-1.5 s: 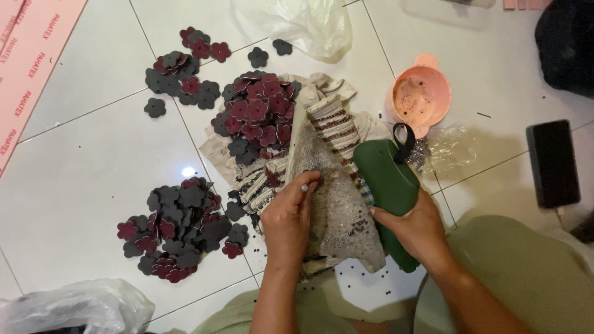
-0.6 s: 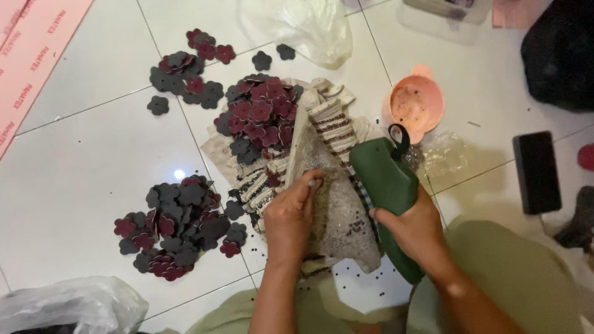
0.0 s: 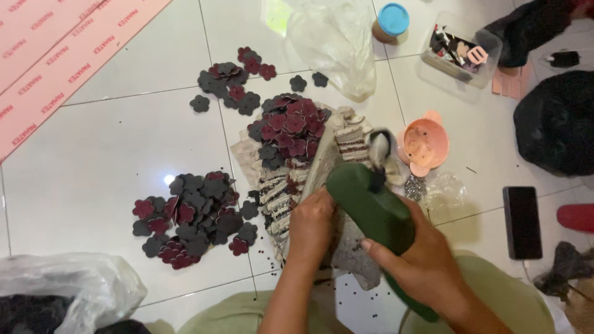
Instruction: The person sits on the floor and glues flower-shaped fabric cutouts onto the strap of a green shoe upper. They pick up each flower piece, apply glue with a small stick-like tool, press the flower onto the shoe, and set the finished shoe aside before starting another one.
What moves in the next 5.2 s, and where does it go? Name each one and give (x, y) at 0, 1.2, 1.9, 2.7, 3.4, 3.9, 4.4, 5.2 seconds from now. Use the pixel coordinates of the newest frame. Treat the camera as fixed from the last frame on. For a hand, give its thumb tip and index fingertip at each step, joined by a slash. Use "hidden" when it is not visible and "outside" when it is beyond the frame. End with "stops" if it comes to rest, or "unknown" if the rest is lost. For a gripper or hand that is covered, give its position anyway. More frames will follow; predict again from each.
green plastic shoe last: (376, 215) (421, 200) (364, 221) (391, 202) stops
thin metal hole punch: hidden (341, 187) (327, 187) (147, 204) (147, 207) (248, 180) (230, 181) (236, 182)
maroon and black flower cutout: (329, 193) (329, 193) (329, 193) (329, 193) (329, 193) (329, 193) (329, 196) (287, 174)
maroon and black flower cutout: hidden hidden hidden hidden hidden (337, 205) (317, 215) (327, 221)
left hand: (329, 202)/(331, 198) (336, 198)/(338, 187) (324, 189)/(323, 182) (133, 207)/(136, 194) (133, 210)/(137, 196) (241, 176)/(249, 167) (226, 177)/(232, 170) (231, 178)/(238, 171)
right hand: (370, 247)/(394, 202) (397, 229)/(415, 194) (361, 243)/(382, 205) (395, 205)/(429, 176) (255, 239)/(253, 233) (344, 207)/(349, 207) (330, 203)/(330, 186) (320, 227)/(327, 215)

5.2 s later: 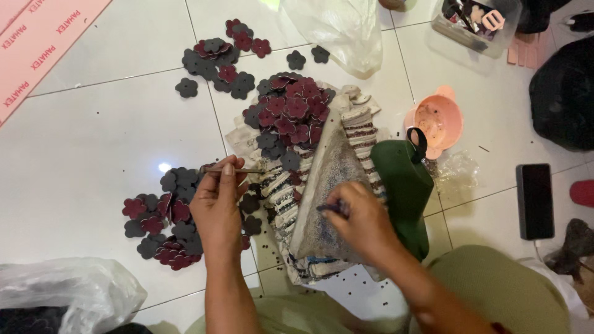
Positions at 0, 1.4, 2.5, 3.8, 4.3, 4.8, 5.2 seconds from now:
green plastic shoe last: (405, 187) (405, 187) (498, 213) (456, 187) (402, 176) stops
thin metal hole punch: (233, 171) (308, 181) (335, 172) (343, 174) (318, 168) (331, 176) (308, 169)
maroon and black flower cutout: (332, 208) (328, 183) hidden hidden (333, 178) (349, 179) (347, 187)
left hand: (227, 167)/(234, 158) (315, 186)/(315, 178) (330, 186)/(337, 168) (334, 188)/(342, 174) (327, 172)/(324, 169) (340, 181)/(339, 172) (312, 165)/(310, 171)
right hand: (325, 214)/(332, 201) (401, 216)/(411, 204) (385, 232)/(426, 163) (403, 229)/(423, 183) (387, 195)/(418, 179) (354, 198)/(367, 169) (357, 195)/(362, 176)

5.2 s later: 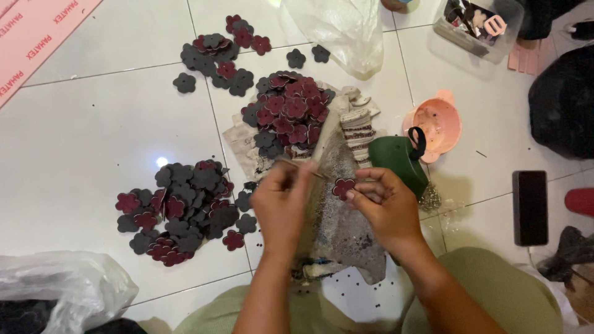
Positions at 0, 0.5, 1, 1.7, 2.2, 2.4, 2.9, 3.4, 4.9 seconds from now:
green plastic shoe last: (400, 168) (400, 168) (400, 168) (400, 168) (400, 168) (400, 168) (395, 184) (438, 174) (526, 199)
thin metal hole punch: (305, 170) (146, 185) (170, 174) (301, 170) (304, 176) (305, 177) (326, 181) (338, 175) (340, 172)
left hand: (310, 165)/(307, 171) (135, 190)/(143, 176) (163, 175)/(169, 163) (302, 169)/(308, 166) (307, 176)/(313, 172) (307, 178)/(313, 174) (327, 184)/(326, 176) (324, 188)/(332, 169) (329, 184)/(335, 169)
right hand: (354, 197)/(359, 178) (305, 170)/(308, 148) (252, 204)/(247, 197) (362, 202)/(366, 178) (347, 209)/(356, 186) (344, 207)/(353, 182) (380, 203)/(422, 190) (401, 213)/(438, 178) (414, 243)/(467, 179)

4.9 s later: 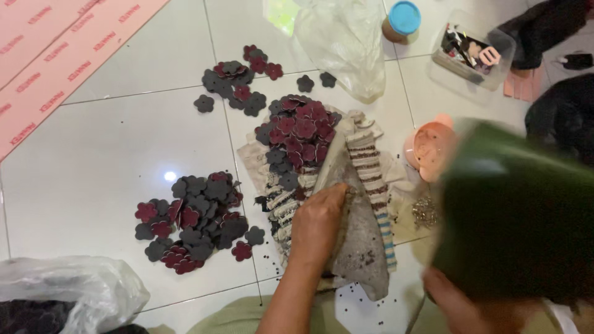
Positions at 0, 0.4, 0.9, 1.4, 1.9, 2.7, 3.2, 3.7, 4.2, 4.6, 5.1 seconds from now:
green plastic shoe last: (515, 218) (405, 189) (398, 195) (398, 187) (398, 187) (398, 187) (398, 187) (398, 187) (398, 187) (396, 189) (393, 191)
thin metal hole punch: (346, 190) (339, 191) (336, 191) (333, 196) (304, 189) (249, 176) (301, 180) (305, 192) (306, 192) (326, 200) (339, 194)
maroon and black flower cutout: (341, 196) (341, 196) (341, 196) (350, 197) (338, 183) hidden hidden hidden hidden hidden hidden
maroon and black flower cutout: (241, 250) (241, 250) (241, 250) (241, 250) (241, 250) (295, 220) (330, 201) (333, 199) (335, 199) (341, 198) (341, 198)
left hand: (335, 201)/(341, 187) (339, 198)/(336, 189) (339, 195)/(338, 187) (341, 201)/(340, 190) (287, 179)/(279, 173) (250, 180)/(251, 165) (300, 180)/(303, 171) (313, 195)/(315, 191) (315, 196)/(316, 191) (330, 204)/(331, 196) (332, 205)/(339, 192)
right hand: (416, 259)/(465, 200) (386, 224)/(420, 199) (393, 209)/(427, 181) (358, 204)/(367, 184) (354, 192)/(361, 169) (242, 245)/(246, 242) (336, 207)/(343, 195) (343, 206)/(348, 194) (341, 206)/(345, 193) (389, 212)/(416, 198) (378, 222)/(411, 204)

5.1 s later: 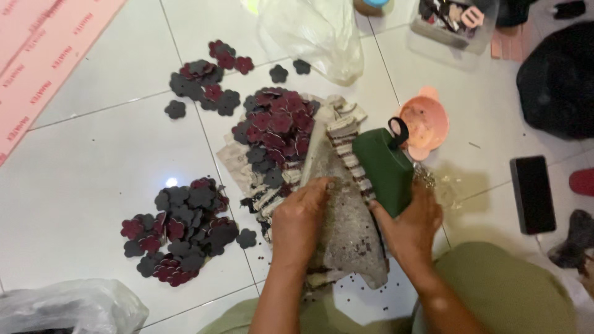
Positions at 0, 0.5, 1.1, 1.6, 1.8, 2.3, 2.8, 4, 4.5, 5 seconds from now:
green plastic shoe last: (384, 173) (402, 214) (364, 205) (357, 200) (476, 205) (383, 163) (378, 161) stops
thin metal hole punch: (328, 184) (331, 179) (332, 180) (334, 180) (335, 181) (321, 179) (318, 189) (308, 181) stops
maroon and black flower cutout: (326, 189) (326, 189) (326, 189) (326, 189) (326, 189) (326, 189) (343, 190) (334, 190) stops
left hand: (322, 196)/(327, 181) (321, 198)/(324, 192) (322, 193)/(328, 182) (324, 198)/(322, 195) (327, 192)/(329, 183) (324, 186)/(323, 179) (330, 195)/(331, 184) (319, 188)/(321, 181) (325, 196)/(330, 193) (324, 195)/(327, 192)
right hand: (373, 205)/(406, 183) (382, 249)/(392, 199) (377, 243)/(403, 182) (376, 246)/(405, 191) (393, 258)/(423, 200) (375, 196)/(401, 168) (348, 208)/(356, 181) (347, 195)/(349, 175) (342, 201)/(344, 184) (342, 199)/(344, 180)

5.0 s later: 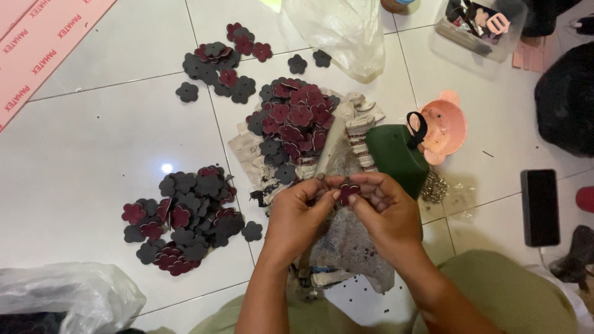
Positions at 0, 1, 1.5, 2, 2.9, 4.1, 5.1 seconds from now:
green plastic shoe last: (399, 163) (399, 163) (399, 163) (399, 170) (391, 194) (391, 163) (392, 158)
thin metal hole punch: (321, 180) (302, 178) (309, 180) (339, 185) hidden (341, 175) (308, 178)
maroon and black flower cutout: (348, 193) (335, 185) (335, 185) hidden hidden hidden (356, 195)
left hand: (335, 193)/(338, 190) (312, 181)/(315, 170) (320, 184)/(319, 172) (335, 192)/(343, 172) (339, 190)/(347, 177) (346, 179)/(344, 168) (312, 172)/(313, 170)
right hand: (351, 198)/(355, 179) (347, 195)/(352, 179) (345, 196)/(351, 180) (389, 202)/(422, 176) (407, 242)/(432, 191) (376, 191)/(406, 163) (368, 204)/(374, 185)

